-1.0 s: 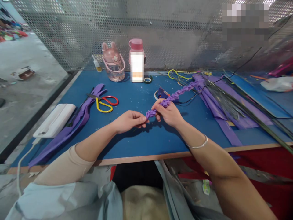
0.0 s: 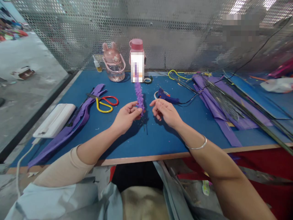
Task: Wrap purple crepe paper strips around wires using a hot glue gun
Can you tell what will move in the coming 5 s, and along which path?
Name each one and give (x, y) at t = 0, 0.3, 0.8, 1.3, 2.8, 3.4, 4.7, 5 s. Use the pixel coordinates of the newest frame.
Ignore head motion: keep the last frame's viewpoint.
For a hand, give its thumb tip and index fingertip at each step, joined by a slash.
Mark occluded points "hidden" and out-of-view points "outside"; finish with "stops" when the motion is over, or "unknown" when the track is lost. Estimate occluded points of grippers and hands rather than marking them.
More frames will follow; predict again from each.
ruffled purple paper flower stem: (138, 92) (133, 91) (123, 97) (121, 98) (119, 97) (120, 97) (158, 81) (160, 80)
blue hot glue gun: (167, 97) (167, 97) (167, 97) (165, 98) (161, 105) (171, 89) hidden hidden
left hand: (145, 109)/(141, 103) (143, 108)/(141, 105) (143, 110)/(139, 108) (135, 99)/(138, 106) (131, 98)/(135, 102) (129, 99)/(134, 102) (151, 97)/(153, 104) (149, 96)/(151, 104)
right hand: (154, 102)/(151, 107) (157, 103)/(157, 113) (152, 110)/(153, 115) (168, 104)/(167, 92) (163, 109)/(161, 109) (168, 95)/(168, 87) (154, 81)/(154, 88) (154, 83)/(156, 89)

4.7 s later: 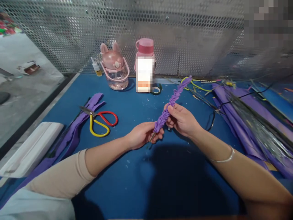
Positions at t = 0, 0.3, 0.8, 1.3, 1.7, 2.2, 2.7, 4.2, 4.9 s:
ruffled purple paper flower stem: (172, 103) (175, 101) (175, 101) (175, 101) (167, 108) (173, 113) (183, 126) (208, 137) (173, 119)
left hand: (160, 123)/(162, 133) (158, 122)/(160, 132) (158, 133)/(160, 138) (156, 131)/(155, 138) (140, 115)/(142, 109) (150, 143)/(154, 152) (159, 175)/(158, 173) (147, 153)/(150, 155) (152, 154)/(152, 158)
right hand: (167, 105)/(166, 110) (167, 105)/(168, 111) (167, 108)/(168, 113) (164, 110)/(167, 115) (160, 111)/(165, 118) (169, 121)/(162, 121) (171, 162)/(156, 147) (147, 165)/(151, 155) (153, 153)/(157, 147)

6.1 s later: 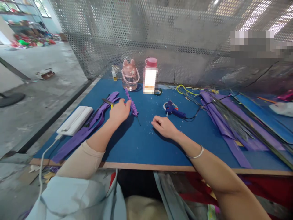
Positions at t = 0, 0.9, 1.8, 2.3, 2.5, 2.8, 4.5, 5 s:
ruffled purple paper flower stem: (131, 104) (120, 105) stops
scissors with red and yellow handles: (110, 103) (113, 108) (142, 103) (140, 107) (134, 115) (128, 107) (105, 120) (111, 120)
single purple crepe paper strip: hidden hidden hidden hidden hidden (103, 101) (155, 128) (155, 128)
bunch of purple crepe paper strips: (89, 127) (89, 127) (101, 112) (104, 102) (104, 103) (89, 116) (95, 120) (95, 120)
left hand: (129, 101)/(124, 102) (92, 94)/(92, 92) (108, 112)/(108, 109) (106, 99)/(101, 93) (109, 101)/(104, 95) (79, 86)/(84, 88) (106, 112)/(97, 119) (98, 102)/(95, 102)
right hand: (152, 122)/(156, 127) (121, 114)/(120, 109) (143, 111)/(144, 102) (140, 113)/(140, 106) (137, 120)/(137, 113) (131, 113)/(131, 106) (163, 137)/(162, 140) (164, 138)/(164, 143)

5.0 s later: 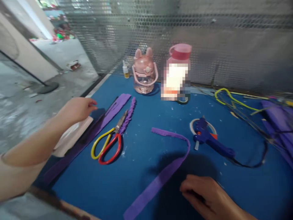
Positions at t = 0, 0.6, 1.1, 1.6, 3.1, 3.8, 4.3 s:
single purple crepe paper strip: (173, 167) (173, 167) (173, 167) (175, 214) (175, 202) (174, 219) outside
thin dark green wire: hidden hidden hidden (159, 173) (200, 186) (203, 164) (198, 170)
left hand: (98, 109)/(96, 107) (102, 109)/(101, 110) (115, 105)/(110, 106) (167, 154)/(160, 158) (178, 196)/(186, 179) (171, 154)/(171, 151) (182, 201)/(178, 197)
right hand: (185, 191)/(185, 200) (182, 191)/(181, 197) (180, 182)/(172, 169) outside (204, 208)/(198, 195) (228, 175)/(227, 161) (191, 196)/(187, 182)

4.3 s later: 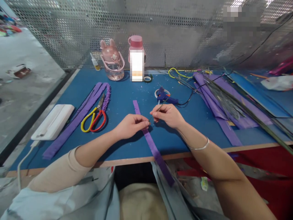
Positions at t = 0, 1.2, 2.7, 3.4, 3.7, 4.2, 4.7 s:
blue hot glue gun: (165, 97) (165, 97) (165, 97) (165, 96) (169, 93) (152, 105) (151, 105)
single purple crepe paper strip: (151, 144) (151, 143) (160, 155) (154, 146) (153, 143) (152, 141) (152, 141)
thin dark green wire: (158, 110) (153, 113) (175, 122) stops
left hand: (150, 123)/(150, 126) (146, 120)/(147, 119) (160, 156)/(164, 145) (142, 121)/(140, 113) stops
right hand: (151, 114)/(152, 115) (151, 110)/(154, 120) (159, 137)/(165, 139) (170, 102)/(165, 92) (169, 99)/(167, 102) (155, 108)/(156, 113) (154, 108)/(154, 111)

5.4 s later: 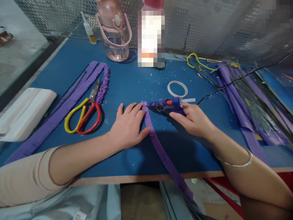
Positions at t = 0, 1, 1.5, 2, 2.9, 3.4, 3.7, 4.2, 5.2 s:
blue hot glue gun: (166, 106) (165, 102) (186, 85) (186, 95) stops
single purple crepe paper strip: (160, 151) (161, 152) (162, 153) (169, 157) (171, 150) (180, 158) (181, 163) (181, 164) (170, 143)
thin dark green wire: (190, 127) (190, 127) (190, 127) (184, 122) (186, 158) (213, 178) (211, 180) (188, 142) (176, 138)
left hand: (149, 126)/(146, 112) (149, 126)/(147, 112) (150, 126)/(147, 112) (153, 147)/(155, 133) (153, 130)/(157, 128) (165, 184)/(172, 158) (166, 191)/(173, 157) (168, 195)/(173, 155) (156, 130)/(154, 128)
right hand: (170, 112)/(165, 107) (168, 108)/(164, 101) (188, 96)/(184, 85) (183, 115)/(186, 113) (182, 160)/(175, 150) (202, 180)/(196, 187) (204, 186)/(199, 195) (183, 141)/(177, 131) (176, 138)/(167, 127)

